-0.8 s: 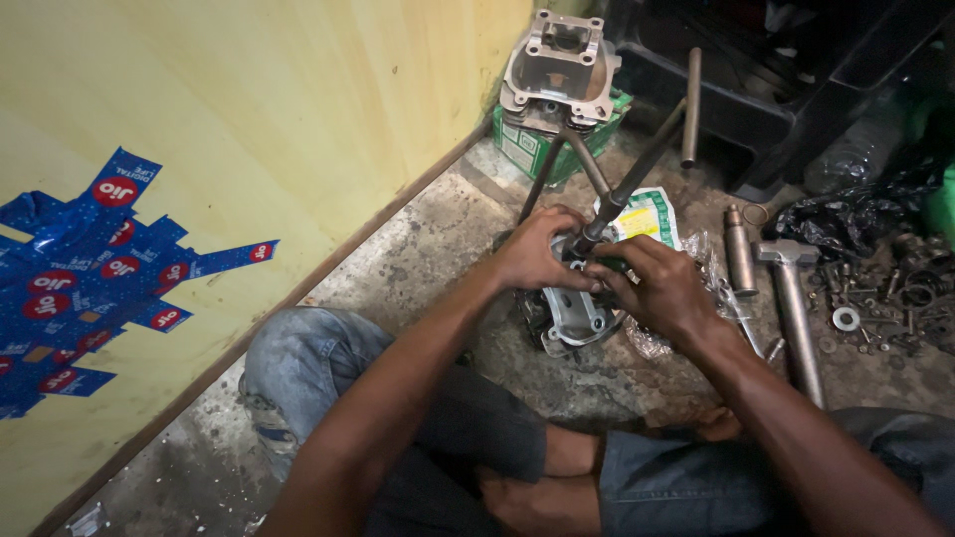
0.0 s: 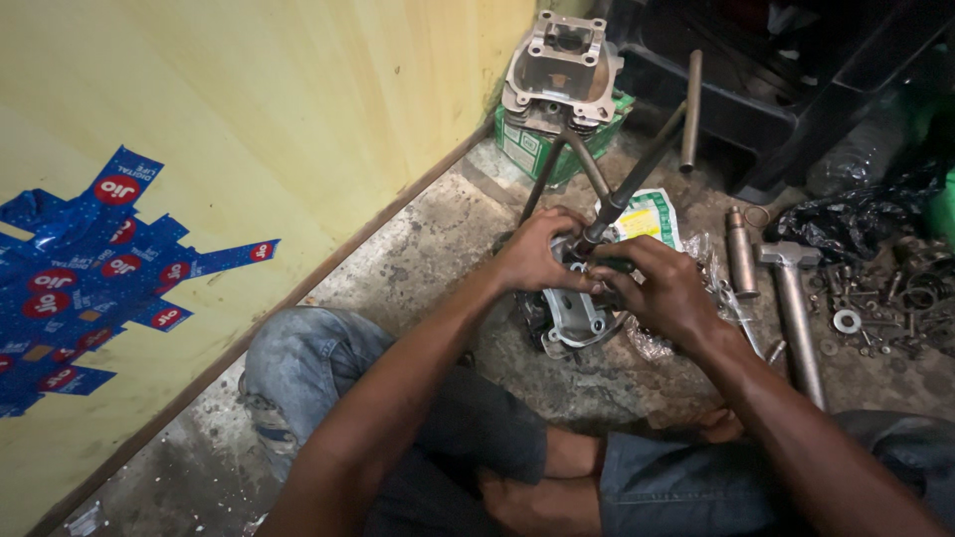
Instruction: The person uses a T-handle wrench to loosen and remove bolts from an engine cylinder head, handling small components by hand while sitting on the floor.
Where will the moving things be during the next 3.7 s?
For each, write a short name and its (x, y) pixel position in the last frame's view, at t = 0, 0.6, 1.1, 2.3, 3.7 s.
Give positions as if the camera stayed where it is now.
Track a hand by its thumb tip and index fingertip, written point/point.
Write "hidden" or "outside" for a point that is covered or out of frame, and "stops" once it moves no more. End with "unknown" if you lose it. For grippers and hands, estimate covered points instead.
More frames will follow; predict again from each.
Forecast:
right hand: (605, 275)/(599, 257) (602, 279)/(598, 260) (600, 274)/(610, 251) (605, 274)/(607, 254) (631, 250)/(634, 248)

